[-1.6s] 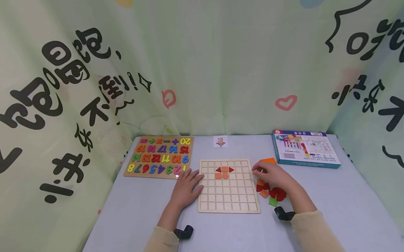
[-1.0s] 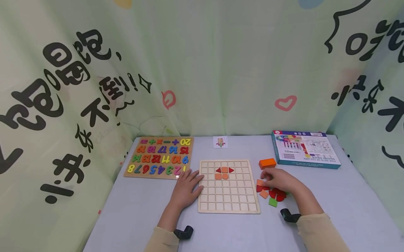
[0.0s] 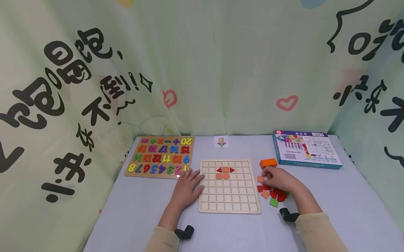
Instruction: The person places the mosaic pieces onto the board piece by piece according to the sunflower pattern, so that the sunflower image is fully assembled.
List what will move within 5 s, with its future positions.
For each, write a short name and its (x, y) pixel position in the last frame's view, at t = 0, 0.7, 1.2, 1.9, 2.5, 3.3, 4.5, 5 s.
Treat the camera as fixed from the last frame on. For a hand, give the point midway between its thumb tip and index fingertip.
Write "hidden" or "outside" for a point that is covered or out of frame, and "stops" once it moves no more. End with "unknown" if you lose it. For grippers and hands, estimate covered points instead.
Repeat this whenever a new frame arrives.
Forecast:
orange square tile: (260, 178) (259, 176) (248, 174) (235, 175) stops
right hand: (265, 180) (263, 178) (253, 175) (240, 175) (239, 175) (242, 173) (295, 182) (295, 185)

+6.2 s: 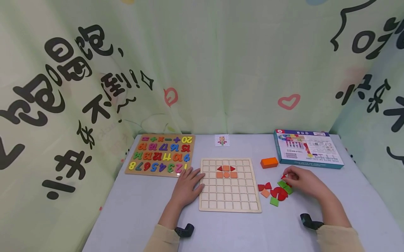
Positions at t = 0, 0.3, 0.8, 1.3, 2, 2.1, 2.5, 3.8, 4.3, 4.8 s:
red triangle tile: (285, 176) (272, 175) (253, 174) (236, 177) (223, 178) stops
right hand: (285, 178) (274, 175) (257, 173) (240, 177) (228, 179) (227, 180) (226, 181) (230, 178) (258, 178) (272, 190)

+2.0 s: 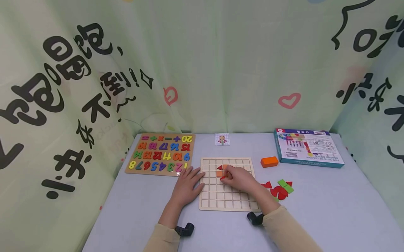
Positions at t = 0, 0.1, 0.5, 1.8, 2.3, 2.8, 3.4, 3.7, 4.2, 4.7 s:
right hand: (228, 178) (227, 179) (226, 180) (230, 177) (258, 177) (272, 189) (270, 191) (270, 190) (271, 188) (271, 185)

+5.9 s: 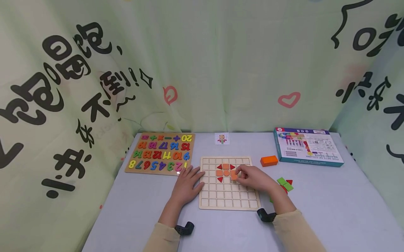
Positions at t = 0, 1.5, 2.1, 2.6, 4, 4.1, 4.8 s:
red triangle tile: (290, 182) (290, 182) (290, 182) (290, 182) (291, 179) (291, 178) (272, 173)
right hand: (240, 177) (234, 178) (261, 176) (289, 178) (292, 180) (292, 180) (274, 174)

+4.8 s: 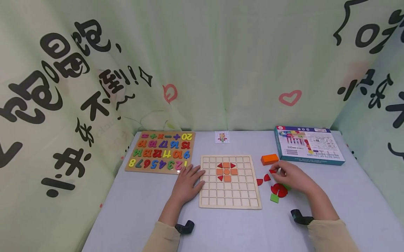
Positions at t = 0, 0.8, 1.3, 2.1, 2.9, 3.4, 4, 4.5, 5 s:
red triangle tile: (273, 172) (249, 173) (239, 176) (235, 178) stops
right hand: (275, 173) (252, 174) (242, 177) (238, 179) (240, 177) (259, 170) (284, 176) stops

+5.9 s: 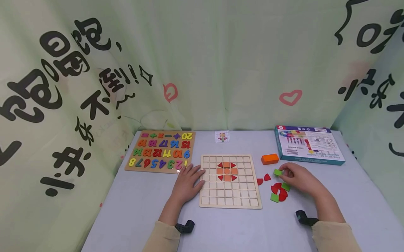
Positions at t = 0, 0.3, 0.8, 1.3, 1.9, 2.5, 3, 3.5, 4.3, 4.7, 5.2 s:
green square tile: (278, 173) (266, 174) (242, 180) (232, 184) (229, 186) stops
right hand: (281, 174) (270, 175) (248, 181) (238, 183) (235, 185) (234, 185) (236, 184) (257, 177) (287, 181) stops

